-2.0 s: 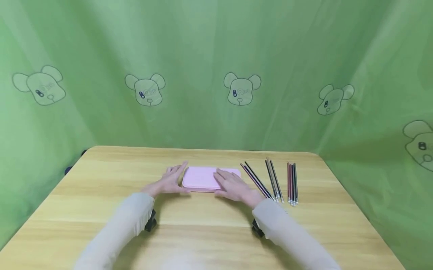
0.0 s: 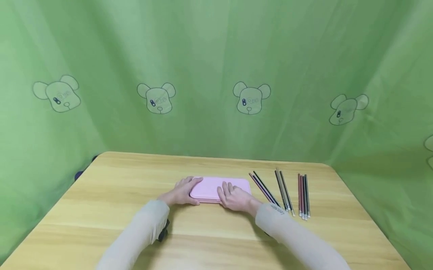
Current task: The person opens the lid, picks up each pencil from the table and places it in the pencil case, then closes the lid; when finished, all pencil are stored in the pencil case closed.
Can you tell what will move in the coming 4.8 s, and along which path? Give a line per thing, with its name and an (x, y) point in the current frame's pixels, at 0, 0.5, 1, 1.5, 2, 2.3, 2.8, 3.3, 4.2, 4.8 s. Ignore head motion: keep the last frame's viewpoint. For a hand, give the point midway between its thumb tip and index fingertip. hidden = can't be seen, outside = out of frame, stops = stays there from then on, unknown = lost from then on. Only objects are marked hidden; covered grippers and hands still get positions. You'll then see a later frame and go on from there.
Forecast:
pink pencil case: (220, 190) (220, 189) (219, 188) (220, 188) (219, 184) (219, 180) stops
left hand: (212, 189) (212, 189) (212, 188) (208, 185) stops
right hand: (229, 192) (227, 192) (228, 191) (234, 183) (240, 164) (250, 162) (253, 177) (253, 179) (257, 178) (290, 176)

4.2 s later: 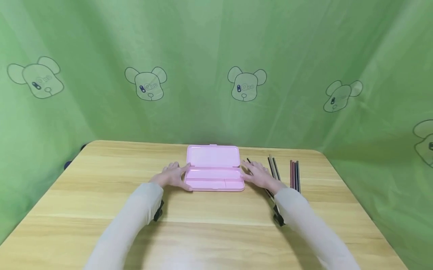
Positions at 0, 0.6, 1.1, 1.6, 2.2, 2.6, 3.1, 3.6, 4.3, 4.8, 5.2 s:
black striped pencil: (298, 181) (298, 181) (298, 181) (299, 182) (301, 183) (302, 182) (279, 164) (254, 167) (221, 175) (212, 177) hidden
right hand: (252, 167) (283, 165) (304, 171) (309, 177) (309, 179) (310, 177) (290, 167) (268, 168) (237, 174) (227, 176) (225, 176)

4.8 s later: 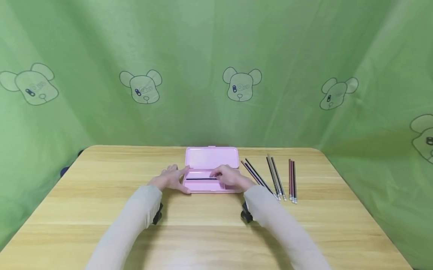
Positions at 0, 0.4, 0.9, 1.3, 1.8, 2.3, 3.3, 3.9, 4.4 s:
right hand: (225, 177) (223, 178) (225, 173) (238, 169) (261, 165) (283, 166) (304, 177) stops

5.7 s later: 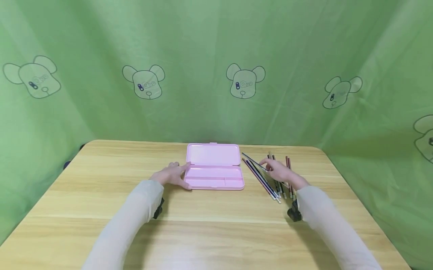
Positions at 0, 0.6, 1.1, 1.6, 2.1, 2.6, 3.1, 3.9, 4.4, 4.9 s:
black striped pencil: (259, 165) (238, 170) (221, 173) (210, 173) (209, 175) stops
red striped pencil: (290, 165) (290, 165) (290, 165) (290, 165) (290, 165) (290, 165) (290, 165) (290, 165) (293, 181) (294, 181)
right hand: (274, 168) (254, 171) (238, 173) (226, 172) (224, 173) (224, 173) (229, 167) (277, 161) (299, 169) (301, 175)

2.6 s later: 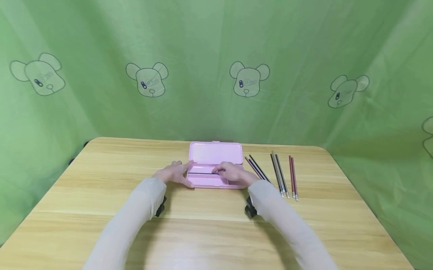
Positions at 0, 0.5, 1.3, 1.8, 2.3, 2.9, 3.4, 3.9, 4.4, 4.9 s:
red striped pencil: (295, 178) (295, 178) (295, 178) (297, 181) (297, 181) (299, 180) (297, 179) (275, 165) (248, 166) (228, 168)
right hand: (227, 172) (232, 166) (280, 161) (302, 168) (304, 175) (304, 175) (302, 174) (287, 167) (264, 168) (245, 168)

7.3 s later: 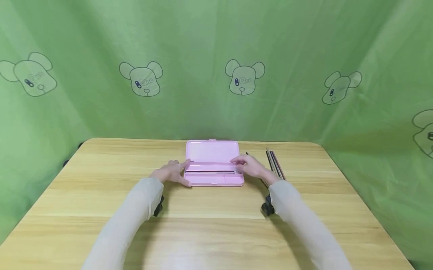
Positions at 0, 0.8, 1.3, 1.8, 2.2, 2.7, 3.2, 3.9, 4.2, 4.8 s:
red striped pencil: (281, 171) (281, 171) (281, 171) (284, 171) (285, 170) (285, 170) (270, 161) (245, 160) (231, 162) (213, 167)
right hand: (244, 164) (274, 163) (288, 164) (289, 168) (290, 169) (290, 167) (279, 163) (257, 163) (246, 165) (227, 167)

